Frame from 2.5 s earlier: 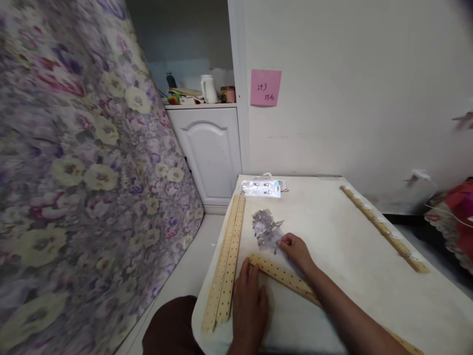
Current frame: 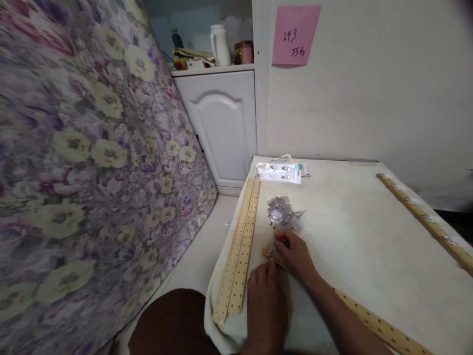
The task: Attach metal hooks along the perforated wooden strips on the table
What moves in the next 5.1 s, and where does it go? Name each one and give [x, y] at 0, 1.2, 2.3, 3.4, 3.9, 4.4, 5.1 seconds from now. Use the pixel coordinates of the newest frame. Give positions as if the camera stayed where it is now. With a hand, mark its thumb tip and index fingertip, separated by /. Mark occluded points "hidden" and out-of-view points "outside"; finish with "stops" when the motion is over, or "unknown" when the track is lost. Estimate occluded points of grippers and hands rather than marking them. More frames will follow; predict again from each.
perforated wooden strip: [340, 295] [340, 295] [332, 298] [308, 282] stops
metal hook with clear backing: [271, 247] [270, 246] [269, 247] [263, 238] stops
metal hook with clear backing: hidden hidden hidden [297, 228] [302, 232] [280, 248] [282, 252]
right hand: [279, 243]/[277, 241] [274, 246]/[276, 241] [341, 311]/[335, 300] [306, 228]/[307, 231] [309, 232]/[309, 234] [287, 248]/[285, 244] [288, 249]/[286, 246]

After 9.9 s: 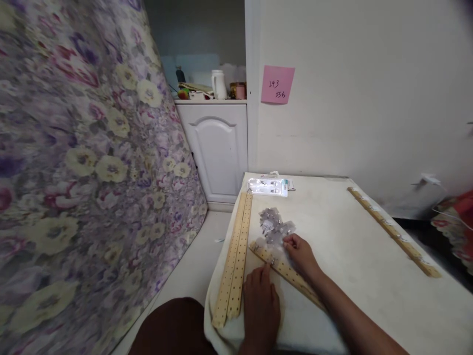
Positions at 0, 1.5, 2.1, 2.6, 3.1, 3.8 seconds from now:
metal hook with clear backing: [280, 240] [297, 248] [294, 268] stops
left hand: [268, 288]/[271, 266] [270, 285]/[273, 265] [277, 298]/[285, 277] [278, 298]/[287, 277] stops
right hand: [285, 244]/[283, 244] [307, 246]/[305, 246] [296, 260]/[290, 260] stops

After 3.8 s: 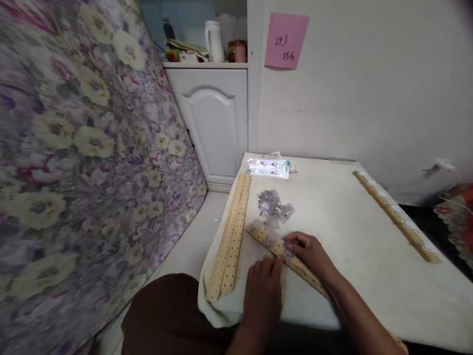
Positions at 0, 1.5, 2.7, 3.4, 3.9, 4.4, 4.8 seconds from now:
perforated wooden strip: [305, 273] [305, 273] [313, 277] [331, 263] [313, 279] stops
metal hook with clear backing: [254, 226] [254, 226] [254, 224] [284, 203] [255, 229] stops
metal hook with clear backing: [271, 239] [271, 239] [269, 239] [297, 218] [272, 242] stops
metal hook with clear backing: [288, 251] [288, 252] [286, 251] [313, 233] [292, 256] stops
left hand: [273, 279]/[281, 259] [276, 276]/[281, 258] [269, 272]/[276, 256] stops
right hand: [287, 245]/[285, 243] [287, 252]/[284, 243] [320, 289]/[320, 281] [337, 275]/[342, 273] [327, 293]/[330, 288] [315, 252]/[313, 254] [277, 227]/[274, 219]

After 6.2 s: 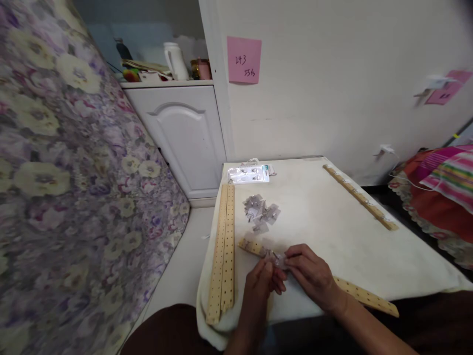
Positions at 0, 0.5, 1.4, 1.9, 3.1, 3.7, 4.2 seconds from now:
metal hook with clear backing: [279, 260] [283, 269] [306, 279] [306, 259] stops
left hand: [272, 263]/[281, 268] [279, 272]/[284, 280] [295, 280]/[297, 298] [299, 295]/[304, 276] stops
right hand: [293, 265]/[285, 267] [295, 271]/[290, 272] [306, 269]/[309, 269] [307, 254]/[309, 255] [310, 256]/[312, 257] stops

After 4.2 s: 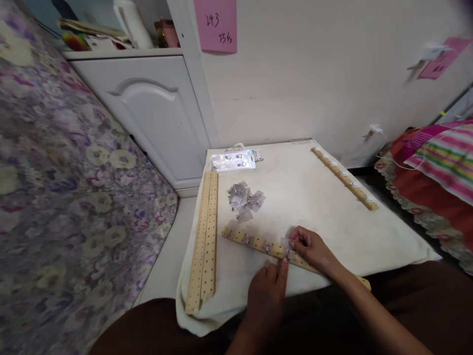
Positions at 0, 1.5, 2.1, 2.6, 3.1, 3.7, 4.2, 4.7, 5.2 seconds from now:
perforated wooden strip: [294, 257] [294, 257] [294, 257] [294, 257] [296, 257] [308, 236] [306, 224] [298, 228] [300, 230]
metal hook with clear backing: [231, 229] [231, 229] [231, 229] [231, 229] [230, 228] [260, 188] [271, 178] [274, 178] [276, 177]
metal hook with clear backing: [248, 237] [248, 237] [248, 237] [248, 237] [248, 236] [272, 199] [280, 188] stops
metal hook with clear backing: [269, 244] [269, 244] [269, 244] [269, 244] [268, 243] [287, 211] [290, 199] stops
metal hook with clear backing: [287, 248] [287, 250] [287, 248] [286, 248] [288, 249] [302, 224] [301, 211] [296, 215] [297, 215]
left hand: [277, 281]/[285, 260] [277, 278]/[285, 260] [277, 278]/[286, 260] [273, 278]/[284, 258] [270, 280]/[282, 270] [271, 280]/[282, 275] [271, 277]/[281, 272] [272, 277]/[282, 273] [249, 237]/[248, 228]
right hand: [291, 243]/[293, 244] [290, 244]/[292, 244] [288, 250]/[288, 240] [295, 246]/[295, 240] [316, 272]/[313, 264] [317, 249]/[320, 246] [310, 232]/[314, 231] [299, 236]/[307, 235] [314, 233]/[314, 238]

